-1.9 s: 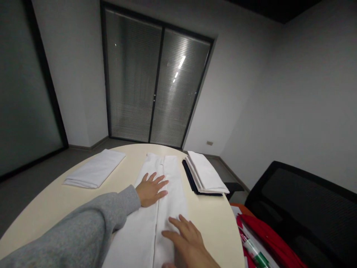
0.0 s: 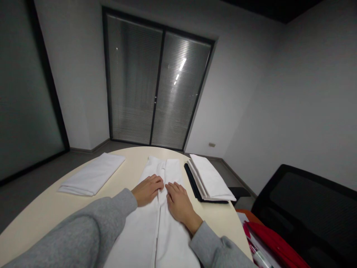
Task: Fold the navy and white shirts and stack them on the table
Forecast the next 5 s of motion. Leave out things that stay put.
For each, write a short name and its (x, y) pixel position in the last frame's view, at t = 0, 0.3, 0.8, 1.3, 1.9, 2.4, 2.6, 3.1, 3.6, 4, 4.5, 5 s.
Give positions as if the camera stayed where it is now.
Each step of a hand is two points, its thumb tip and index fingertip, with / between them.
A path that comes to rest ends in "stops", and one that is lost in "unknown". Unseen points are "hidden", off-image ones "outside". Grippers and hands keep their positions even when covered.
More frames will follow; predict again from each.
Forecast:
left hand: (157, 189)/(161, 193) (158, 189)/(162, 191) (162, 189)/(163, 177) (161, 188)/(165, 176) (158, 192)/(165, 193) (160, 190)/(163, 193) (161, 188)/(166, 183) (158, 192)/(167, 187) (158, 195)/(165, 194) (158, 194)/(163, 194) (161, 190)/(166, 187) (162, 189)/(165, 179)
right hand: (169, 195)/(165, 185) (169, 195)/(165, 185) (168, 195)/(165, 185) (167, 195)/(162, 189) (169, 195)/(169, 182) (169, 196)/(168, 185) (169, 196)/(165, 187) (169, 196)/(161, 189) (170, 197)/(165, 194) stops

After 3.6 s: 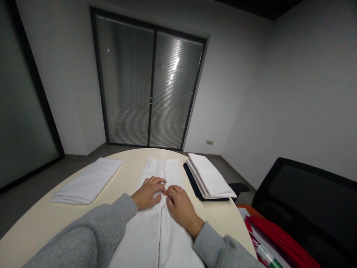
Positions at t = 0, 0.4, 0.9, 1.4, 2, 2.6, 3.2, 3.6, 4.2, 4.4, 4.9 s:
left hand: (158, 197)/(165, 196) (158, 197)/(163, 196) (161, 192)/(165, 189) (162, 191)/(164, 180) (161, 191)/(164, 181) unknown

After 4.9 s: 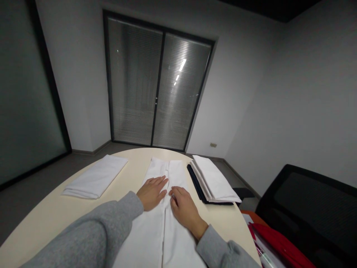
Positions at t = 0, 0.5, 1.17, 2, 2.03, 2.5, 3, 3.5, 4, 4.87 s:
left hand: (166, 191)/(169, 181) (161, 193)/(169, 194) (161, 189)/(166, 193) (166, 185)/(169, 179) (165, 183)/(168, 177) (154, 177)/(153, 170) (150, 172)/(145, 163) (149, 172)/(144, 164) (145, 172)/(146, 173) (146, 175)/(147, 176)
right hand: (175, 200)/(170, 198) (175, 200)/(169, 197) (175, 201)/(169, 197) (165, 206)/(166, 192) (165, 206)/(166, 191) (156, 219)/(155, 199) (158, 215)/(155, 198) stops

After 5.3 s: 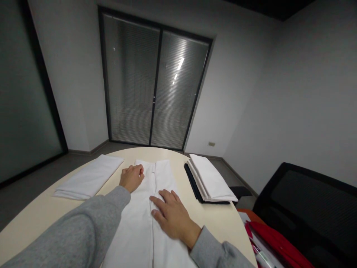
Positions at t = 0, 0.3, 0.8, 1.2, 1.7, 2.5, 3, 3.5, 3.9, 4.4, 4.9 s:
white button-up shirt: (150, 216) (150, 215) (150, 209) (150, 211) (152, 206) (152, 206) (152, 206) (153, 204) (152, 211) (150, 243) (150, 255)
left hand: (141, 174)/(142, 174) (141, 173)/(142, 173) (142, 174)/(142, 175) (143, 174)/(144, 172) (150, 178)/(151, 169) (146, 168)/(142, 160) (142, 163)/(141, 151) (149, 165)/(149, 160) (144, 159)/(144, 154) (125, 216)/(139, 205) (125, 223)/(138, 213)

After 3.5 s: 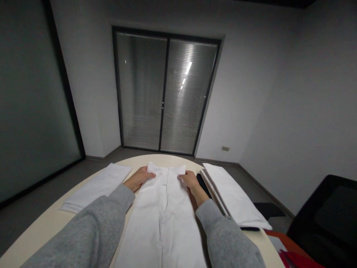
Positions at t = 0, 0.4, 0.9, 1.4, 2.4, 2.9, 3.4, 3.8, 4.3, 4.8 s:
white button-up shirt: (162, 225) (160, 237) outside outside outside outside outside outside outside outside
left hand: (157, 176)/(157, 171) (152, 171)/(151, 164) (129, 243)/(146, 228) (129, 251)/(144, 238) unknown
right hand: (178, 174)/(180, 174) (179, 173)/(180, 171) (191, 237)/(179, 224) (188, 237)/(180, 230) unknown

